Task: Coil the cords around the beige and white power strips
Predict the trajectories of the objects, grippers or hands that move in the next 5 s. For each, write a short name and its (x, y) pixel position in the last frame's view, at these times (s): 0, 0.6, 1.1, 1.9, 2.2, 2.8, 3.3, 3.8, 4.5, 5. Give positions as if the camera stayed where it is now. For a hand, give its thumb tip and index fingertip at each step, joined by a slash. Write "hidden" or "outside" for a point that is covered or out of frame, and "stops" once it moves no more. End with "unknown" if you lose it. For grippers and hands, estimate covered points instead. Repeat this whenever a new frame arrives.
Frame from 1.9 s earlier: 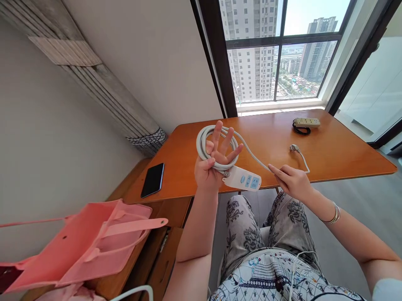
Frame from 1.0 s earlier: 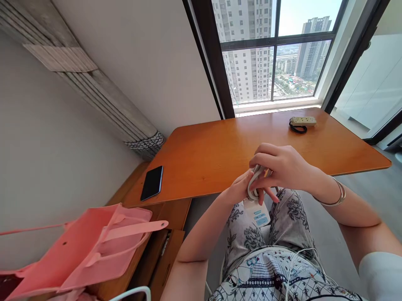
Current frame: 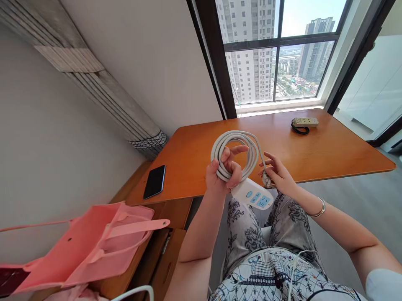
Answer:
white power strip with cord: (251, 193) (249, 190) (256, 206) (251, 209) (252, 204) (253, 202) (254, 199) (263, 173) (250, 197) (251, 197)
left hand: (215, 157)/(224, 164) (231, 162)/(233, 167) (236, 167)/(239, 173) (245, 165)/(245, 175) (253, 168)/(253, 178) (261, 172)/(260, 179) (262, 171)/(258, 178) (269, 173)/(267, 178) (230, 151)/(230, 164) (218, 147)/(226, 164)
right hand: (265, 169)/(262, 154) (272, 186)/(265, 184) (276, 155)/(275, 155) (268, 163)/(264, 162) (267, 163)/(263, 162) (262, 174)/(258, 159) (262, 172)/(263, 158) (264, 175)/(274, 186) (282, 192)/(287, 197) (279, 210)/(284, 218)

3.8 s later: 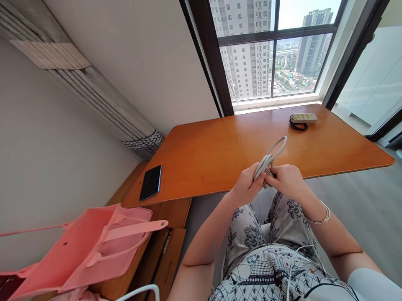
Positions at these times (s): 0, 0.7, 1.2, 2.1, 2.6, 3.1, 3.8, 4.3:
white power strip with cord: (261, 171) (248, 196) (248, 196) (258, 193) (267, 198) (260, 190) (248, 174) (242, 164)
left hand: (267, 171)/(265, 176) (226, 149)/(227, 163) (213, 145)/(222, 163) (223, 163)/(234, 172) (233, 161)/(240, 172) (241, 162)/(245, 172) (219, 150)/(230, 162) (227, 181)/(245, 163)
right hand: (262, 173)/(272, 183) (280, 190)/(286, 194) (278, 208)/(283, 216) (261, 172)/(270, 173) (267, 154)/(262, 161) (274, 146)/(265, 162) (256, 191)/(248, 190) (246, 176)/(249, 180)

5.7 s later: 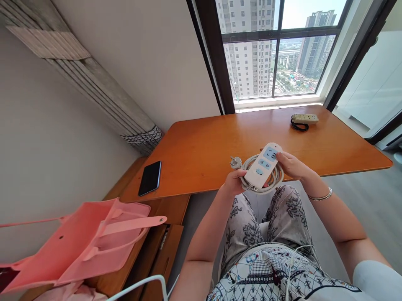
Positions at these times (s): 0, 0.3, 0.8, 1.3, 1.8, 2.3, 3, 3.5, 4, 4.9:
white power strip with cord: (263, 166) (260, 160) (267, 151) (267, 155) (267, 157) (267, 160) (273, 155) (273, 157) (276, 157) hidden
left hand: (247, 173)/(256, 167) (246, 160)/(255, 159) (255, 161)/(255, 159) (249, 153)/(249, 162) (248, 158)/(252, 161) (248, 159)/(249, 163) (263, 172)/(258, 163) (254, 162)/(256, 167) (250, 153)/(259, 164) (247, 162)/(247, 163)
right hand: (275, 152)/(265, 154) (268, 153)/(265, 153) (275, 151)/(274, 148) (275, 154)/(272, 151) (275, 160)/(274, 156) (277, 160)/(274, 155) (284, 159)/(281, 153) (283, 161)/(279, 157) (285, 160)/(285, 155) unknown

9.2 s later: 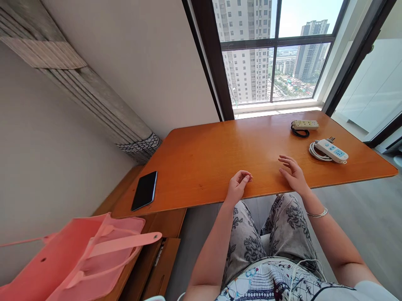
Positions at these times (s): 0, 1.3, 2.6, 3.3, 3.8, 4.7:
white power strip with cord: (330, 150) (322, 152) (294, 155) (293, 155) (290, 163) (290, 163)
left hand: (250, 175)/(250, 176) (250, 175)/(250, 176) (245, 173)/(247, 165) (239, 162)/(235, 160) (245, 164)/(239, 159) (254, 166)/(250, 164)
right hand: (280, 168)/(278, 160) (320, 157)/(327, 152) (300, 158)/(300, 151) (304, 155)/(301, 155) (298, 159)/(297, 160) (263, 188)/(265, 192)

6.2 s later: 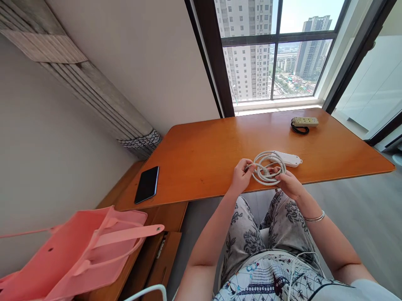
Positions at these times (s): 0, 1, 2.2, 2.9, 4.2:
white power strip with cord: (283, 159) (282, 160) (282, 146) (336, 116) (350, 148)
left hand: (257, 164)/(254, 168) (230, 155)/(234, 162) (212, 150)/(213, 151) (266, 190)/(257, 185) (217, 154)/(206, 158)
right hand: (273, 176)/(275, 174) (273, 170)/(270, 168) (281, 153)/(281, 141) (337, 115)/(335, 112) (355, 152)/(351, 147)

